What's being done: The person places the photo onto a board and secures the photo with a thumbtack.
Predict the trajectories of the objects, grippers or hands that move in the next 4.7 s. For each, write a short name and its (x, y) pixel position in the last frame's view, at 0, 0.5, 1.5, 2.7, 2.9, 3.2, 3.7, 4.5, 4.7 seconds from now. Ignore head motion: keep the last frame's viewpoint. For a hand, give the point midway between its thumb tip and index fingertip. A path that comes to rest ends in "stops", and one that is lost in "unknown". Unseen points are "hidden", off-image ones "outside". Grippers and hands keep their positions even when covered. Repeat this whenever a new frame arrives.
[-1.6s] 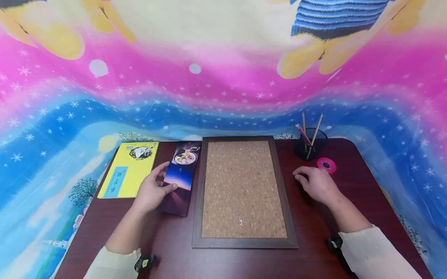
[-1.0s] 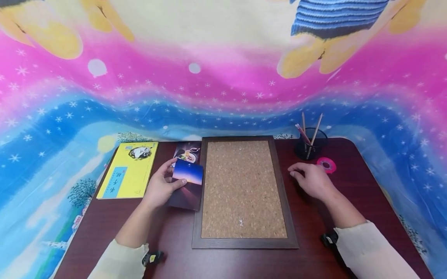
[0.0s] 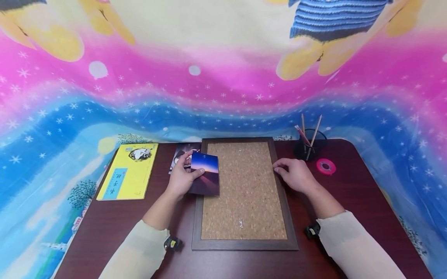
sunset road photo: (204, 174) (211, 169) (220, 166) stops
small silver thumbtack: hidden (265, 166) (251, 158) (232, 150) (229, 150) (225, 149) (222, 148) hidden hidden
left hand: (199, 160) (207, 157) (218, 156) stops
right hand: (277, 168) (269, 165) (253, 158) (234, 151) (231, 149) (228, 149) (225, 148) stops

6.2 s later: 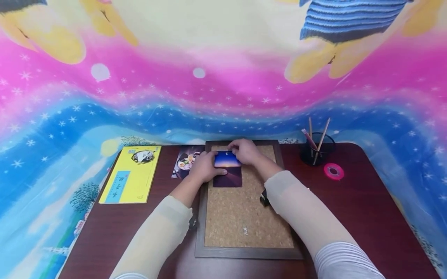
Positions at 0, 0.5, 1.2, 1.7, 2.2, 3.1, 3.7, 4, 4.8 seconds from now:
left hand: (224, 162) (217, 160) (197, 158) (188, 161) (188, 163) (180, 164) (177, 165) stops
right hand: (233, 149) (243, 151) (256, 157) (269, 162) (285, 166) (303, 173) (309, 182) (311, 187) (312, 190)

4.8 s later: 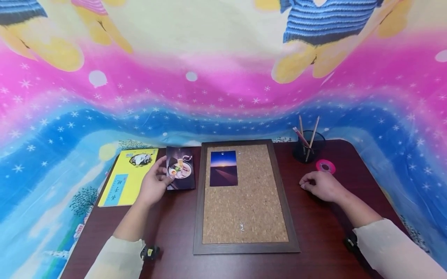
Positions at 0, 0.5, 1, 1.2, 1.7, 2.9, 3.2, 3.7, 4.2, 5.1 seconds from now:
ramen bowl photo: (180, 168) (192, 171) (208, 179) (216, 183) (228, 191) (248, 204) (250, 206) (252, 208) stops
small silver thumbtack: hidden hidden hidden hidden hidden hidden hidden (258, 185) (249, 186) (247, 187)
left hand: (171, 167) (183, 171) (200, 176) (208, 180) (222, 189) (239, 206) (240, 209) stops
right hand: (305, 185) (306, 182) (303, 183) (301, 185) (299, 187) (283, 183) (276, 183) (261, 184) (253, 185) (251, 188)

